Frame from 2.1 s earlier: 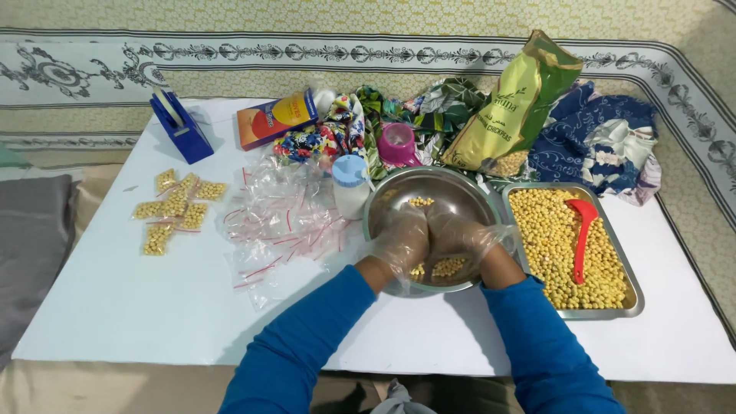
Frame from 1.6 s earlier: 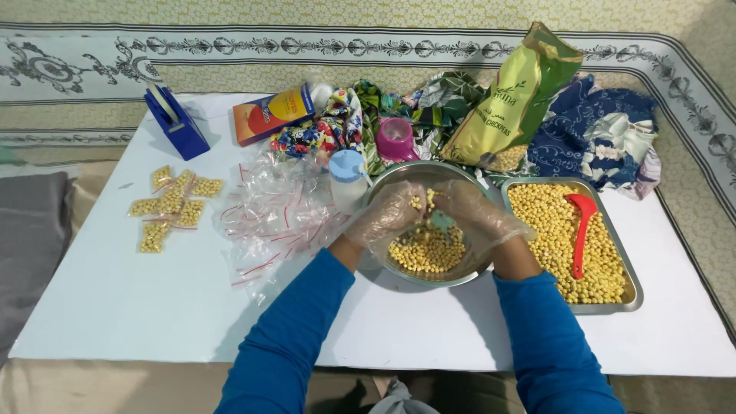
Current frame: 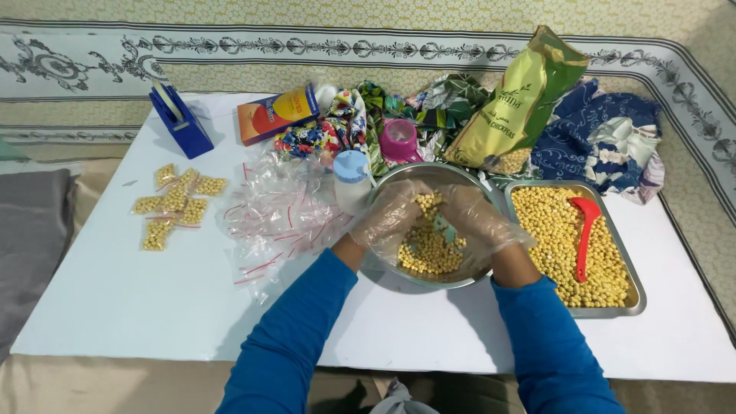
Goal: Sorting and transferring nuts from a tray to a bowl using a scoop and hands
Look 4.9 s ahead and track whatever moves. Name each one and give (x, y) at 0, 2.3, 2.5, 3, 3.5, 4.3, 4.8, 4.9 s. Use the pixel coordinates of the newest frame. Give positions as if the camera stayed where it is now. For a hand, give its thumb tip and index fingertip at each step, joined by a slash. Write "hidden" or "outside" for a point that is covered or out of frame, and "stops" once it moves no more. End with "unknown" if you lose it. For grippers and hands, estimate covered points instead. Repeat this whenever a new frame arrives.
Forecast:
left hand: (423, 199)/(430, 193) (418, 218)/(419, 213) (417, 198)/(429, 193) (428, 235)/(424, 193) (419, 216)/(422, 223) (428, 207)/(431, 197) (423, 208)/(438, 208) (425, 207)/(438, 211)
right hand: (436, 203)/(438, 190) (426, 233)/(420, 212) (443, 221)/(440, 202) (428, 247)/(437, 203) (421, 243)/(442, 205) (435, 199)/(431, 193) (429, 251)/(430, 231) (431, 240)/(428, 222)

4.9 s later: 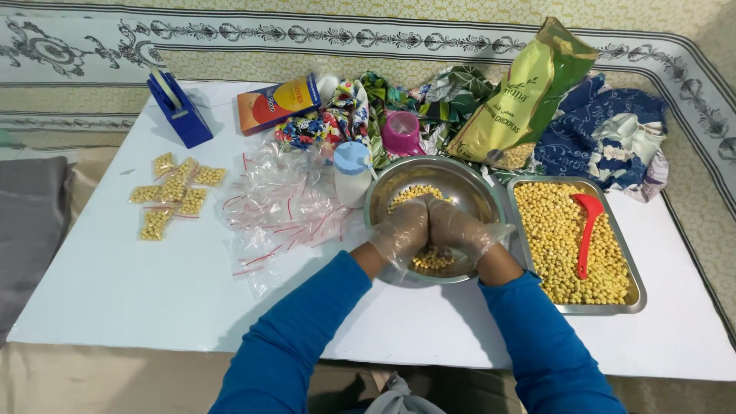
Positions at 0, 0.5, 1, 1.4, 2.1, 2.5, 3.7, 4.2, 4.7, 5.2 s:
left hand: (424, 205)/(436, 209) (422, 201)/(430, 190) (413, 255)/(427, 203) (416, 233)/(411, 212) (426, 200)/(425, 204) (432, 206)/(425, 195) (418, 204)/(422, 199) (430, 245)/(416, 218) (419, 201)/(423, 207) (440, 207)/(459, 191)
right hand: (429, 238)/(426, 219) (424, 199)/(439, 199) (426, 270)/(432, 233) (429, 244)/(424, 203) (433, 212)/(441, 210) (427, 223)/(431, 194) (431, 209)/(433, 198) (434, 258)/(439, 214) (429, 234)/(436, 226) (439, 204)/(439, 193)

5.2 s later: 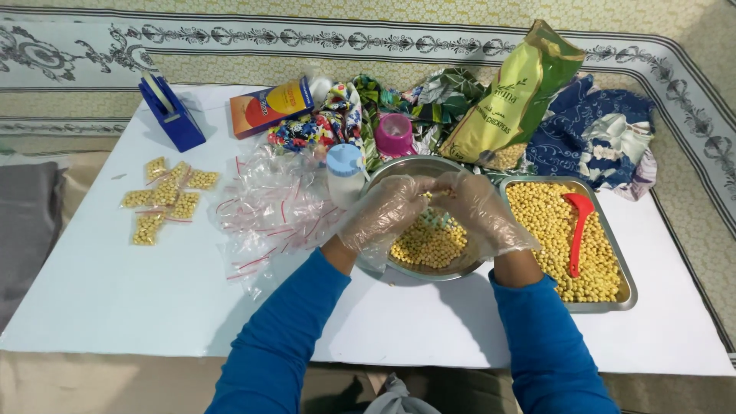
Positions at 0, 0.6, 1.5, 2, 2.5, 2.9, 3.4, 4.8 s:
small clear zip bag: hidden hidden hidden hidden hidden (266, 194) (329, 186) (427, 195)
left hand: (430, 202)/(449, 187) (424, 185)/(432, 179) (346, 188)/(335, 181) (267, 228)/(261, 196) (297, 221)/(283, 183) (298, 216)/(233, 170) (349, 191)/(309, 154) (434, 199)/(429, 165)
right hand: (430, 200)/(430, 189) (435, 193)/(426, 183) (430, 200)/(442, 194) (289, 223)/(282, 201) (291, 208)/(295, 198) (260, 199)/(266, 191) (331, 196)/(338, 189) (426, 186)/(425, 195)

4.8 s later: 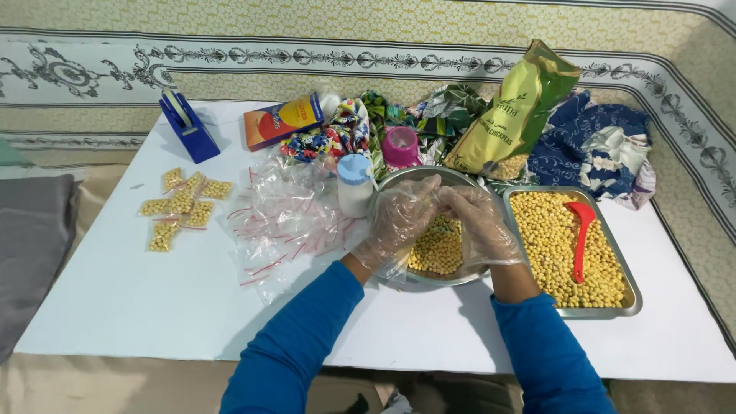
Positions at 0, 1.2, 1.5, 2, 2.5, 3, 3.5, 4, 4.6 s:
small clear zip bag: (435, 200) (433, 204) (434, 204) (419, 197) (419, 198) (424, 203) (421, 200) (421, 201) (432, 199)
left hand: (441, 205)/(436, 173) (436, 220)/(432, 198) (449, 217)/(431, 196) (437, 197)/(426, 180) (436, 203)/(428, 182) (446, 215)/(430, 191) (428, 191)/(424, 196) (451, 210)/(435, 192) (446, 209)/(449, 201)
right hand: (434, 191)/(433, 200) (437, 199)/(441, 193) (432, 197)/(436, 190) (415, 263)/(419, 213) (437, 230)/(432, 223) (439, 199)/(432, 190) (429, 200)/(422, 189) (427, 198)/(418, 188) (428, 201)/(437, 196)

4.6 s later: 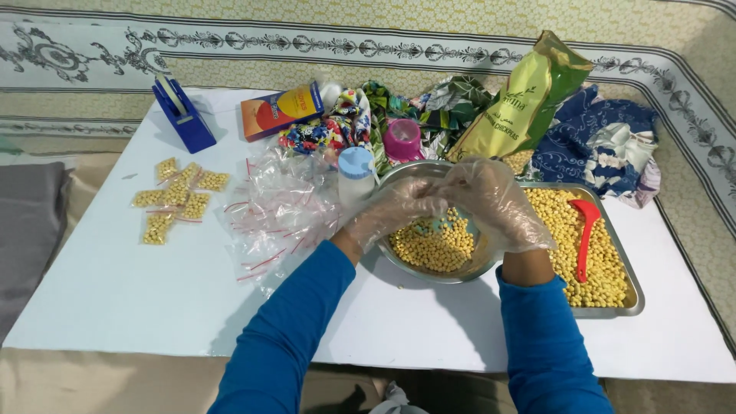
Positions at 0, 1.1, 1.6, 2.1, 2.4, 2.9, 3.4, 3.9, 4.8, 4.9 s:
small clear zip bag: (437, 192) (443, 181) (421, 182) (428, 186) (437, 193) (434, 195) (428, 187) (422, 189) (432, 196) (433, 196)
left hand: (451, 203)/(454, 195) (442, 190)/(447, 172) (440, 180)/(428, 150) (447, 190)/(436, 160) (455, 204)/(449, 181) (459, 209)/(451, 184) (440, 186)/(434, 159) (427, 170)/(424, 150) (445, 202)/(446, 180) (449, 205)/(445, 180)
right hand: (433, 194)/(442, 189) (449, 187)/(452, 174) (407, 248)/(413, 203) (450, 243)/(441, 227) (463, 196)/(458, 188) (434, 200)/(428, 190) (455, 210)/(451, 193) (433, 235)/(438, 215) (448, 189)/(447, 175) (448, 191)/(443, 176)

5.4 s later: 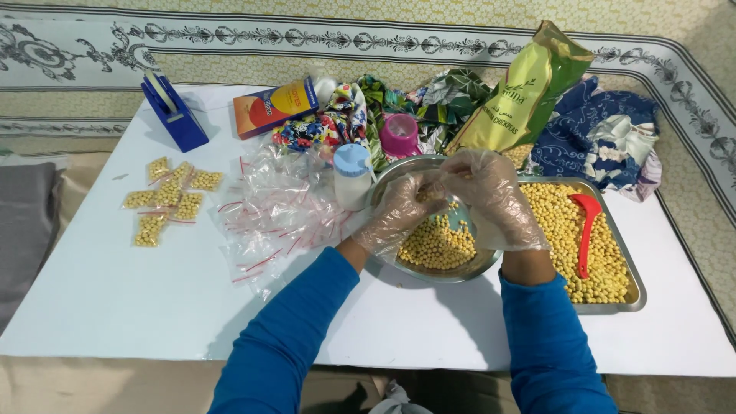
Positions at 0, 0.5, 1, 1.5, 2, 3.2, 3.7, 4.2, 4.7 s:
small clear zip bag: (429, 193) (430, 193) (436, 186) (440, 193) (437, 196) (416, 180) (423, 192) stops
left hand: (452, 204)/(445, 177) (451, 204)/(444, 177) (448, 192)/(445, 176) (454, 211)/(455, 195) (451, 197)/(456, 193) (444, 180)/(429, 154) (448, 200)/(441, 179) stops
right hand: (450, 184)/(440, 168) (454, 181)/(438, 172) (456, 179)/(439, 171) (450, 186)/(444, 183) (446, 184)/(439, 184) (428, 233)/(418, 223) (455, 191)/(447, 178) (443, 186)/(441, 170) (446, 179)/(440, 162)

